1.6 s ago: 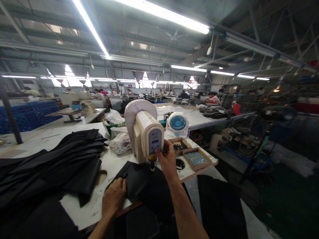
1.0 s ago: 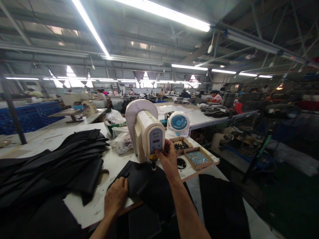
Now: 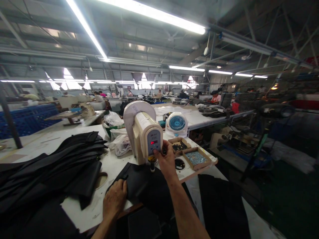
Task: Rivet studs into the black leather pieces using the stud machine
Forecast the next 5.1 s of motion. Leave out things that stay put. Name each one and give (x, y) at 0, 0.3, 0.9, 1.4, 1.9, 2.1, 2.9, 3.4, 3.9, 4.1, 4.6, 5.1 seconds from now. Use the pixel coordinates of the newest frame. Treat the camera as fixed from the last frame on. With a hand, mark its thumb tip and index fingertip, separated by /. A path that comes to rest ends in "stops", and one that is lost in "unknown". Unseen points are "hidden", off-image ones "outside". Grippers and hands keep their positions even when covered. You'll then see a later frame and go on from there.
right hand: (155, 150)/(162, 141) (155, 150)/(162, 141) (155, 150)/(162, 141) (155, 151)/(161, 141) (154, 153)/(161, 142) (154, 151)/(161, 142) (153, 148)/(162, 141) (157, 150)/(162, 141) (158, 146)/(161, 141) (158, 146)/(161, 141) (161, 146)/(161, 141) (165, 149)/(163, 143)

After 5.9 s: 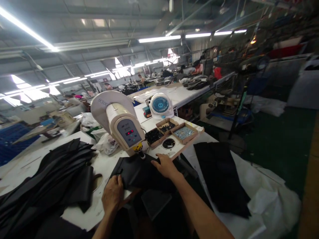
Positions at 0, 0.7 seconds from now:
left hand: (120, 176)/(120, 183) (118, 175)/(117, 175)
right hand: (152, 161)/(156, 155) (154, 153)/(156, 158)

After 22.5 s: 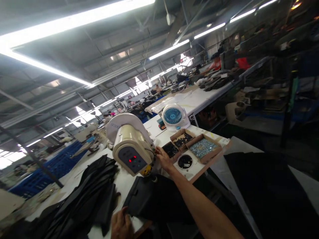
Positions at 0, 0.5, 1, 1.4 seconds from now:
left hand: (127, 219)/(130, 213) (125, 223)/(131, 220) (123, 218)/(127, 210) (123, 219)/(126, 210)

